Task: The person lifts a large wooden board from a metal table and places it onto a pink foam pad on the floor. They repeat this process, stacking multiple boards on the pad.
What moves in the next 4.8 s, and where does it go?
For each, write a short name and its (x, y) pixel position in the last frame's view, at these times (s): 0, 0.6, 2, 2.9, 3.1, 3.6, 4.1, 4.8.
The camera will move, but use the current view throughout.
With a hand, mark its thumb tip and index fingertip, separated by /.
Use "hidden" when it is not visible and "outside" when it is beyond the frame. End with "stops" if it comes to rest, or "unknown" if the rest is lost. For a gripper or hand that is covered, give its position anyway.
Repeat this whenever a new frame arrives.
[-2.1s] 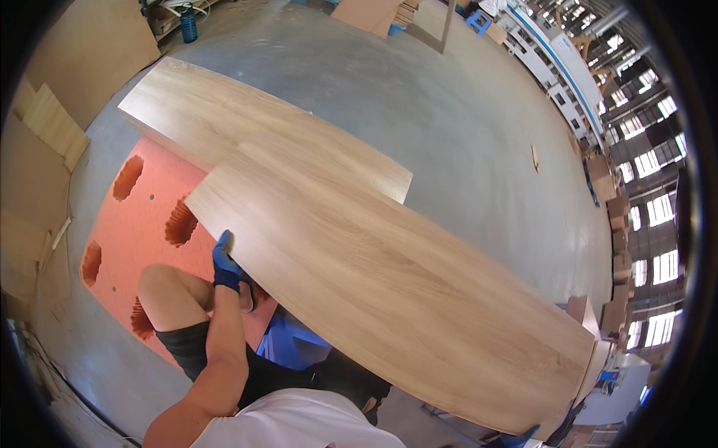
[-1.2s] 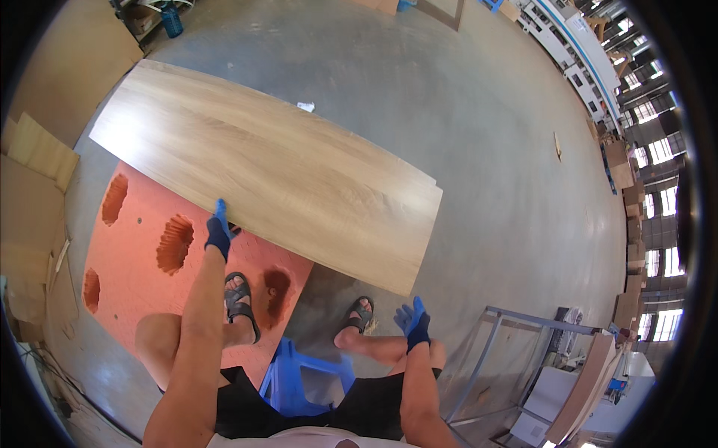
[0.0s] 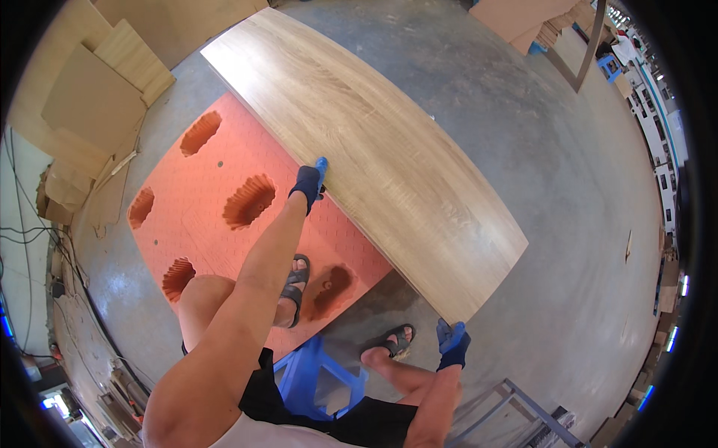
long oak-patterned wooden board: (365, 157) (410, 185) (410, 185) (410, 185) (410, 185) (410, 185) hidden hidden
long oak-patterned wooden board: hidden hidden hidden outside (480, 446) (448, 373) (386, 187) (382, 157)
left hand: (324, 157)/(321, 174) (363, 236)/(359, 248) (427, 405)/(429, 396) (338, 251)/(379, 227) (334, 268)/(346, 259) (268, 218)/(285, 211) (323, 198)/(327, 203) (319, 159)/(315, 167)
right hand: (461, 323)/(455, 319) (481, 358)/(477, 346) unknown

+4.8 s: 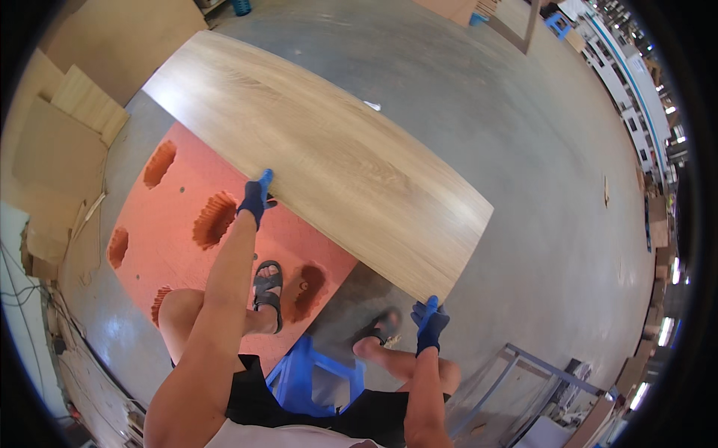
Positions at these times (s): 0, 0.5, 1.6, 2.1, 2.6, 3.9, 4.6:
long oak-patterned wooden board: (325, 155) (314, 149) (329, 156) (346, 167) stops
long oak-patterned wooden board: hidden hidden hidden (587, 441) (587, 441) outside (444, 370)
left hand: (270, 168)/(270, 177) (280, 164)/(276, 176) (276, 164)/(273, 174) (328, 228)/(330, 240) (348, 345)/(344, 341) (390, 447)/outside (279, 271)/(285, 264)
right hand: (433, 297)/(430, 298) (439, 296)/(438, 293) (437, 296)/(434, 293) (457, 310)/(451, 303) outside/(521, 447) outside unknown

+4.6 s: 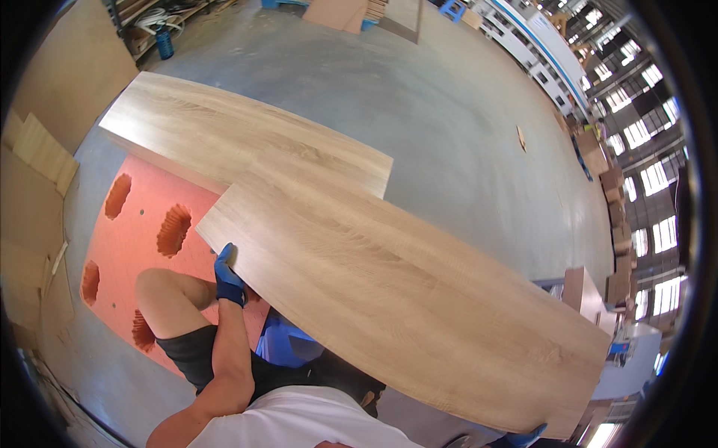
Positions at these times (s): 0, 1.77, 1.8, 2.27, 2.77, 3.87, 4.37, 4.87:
long oak-patterned wooden board: (398, 297) (288, 133) (290, 132) (294, 142) (292, 169) stops
long oak-patterned wooden board: (601, 335) (601, 335) (601, 335) (601, 335) (601, 335) (577, 335) (525, 282) (473, 238)
left hand: (229, 247)/(233, 241) (182, 158)/(188, 168) (183, 158)/(188, 167) (224, 183)/(233, 192) (325, 297)/(324, 302) (302, 292)/(302, 298) (463, 356)/(475, 334) (414, 308)/(424, 279)
right hand: (545, 421)/(546, 409) (359, 235)/(356, 238) (358, 235)/(356, 238) (361, 236)/(356, 235) (514, 398)/(514, 381) (559, 399)/(556, 390) (489, 400)/(467, 380) (551, 417)/(550, 400)

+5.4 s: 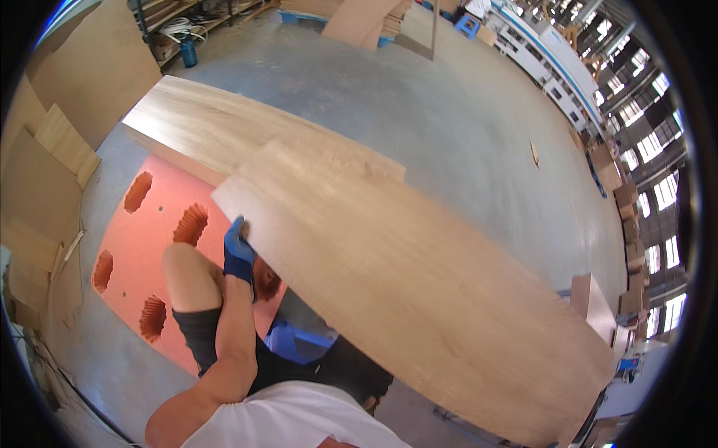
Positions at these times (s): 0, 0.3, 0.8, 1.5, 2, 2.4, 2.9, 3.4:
long oak-patterned wooden board: (409, 286) (383, 259) (305, 190) (281, 169) (273, 165) (267, 165) (269, 157) (264, 161)
left hand: (240, 217)/(245, 214) (214, 213)/(221, 207) (234, 183)/(235, 189) (224, 174)/(226, 185) (233, 169)/(235, 184) (235, 174)/(234, 186) stops
right hand: (559, 428)/(561, 415) (557, 381)/(558, 367) (421, 281)/(412, 279) (376, 255)/(375, 259) (386, 251)/(386, 250) (391, 246)/(386, 251) stops

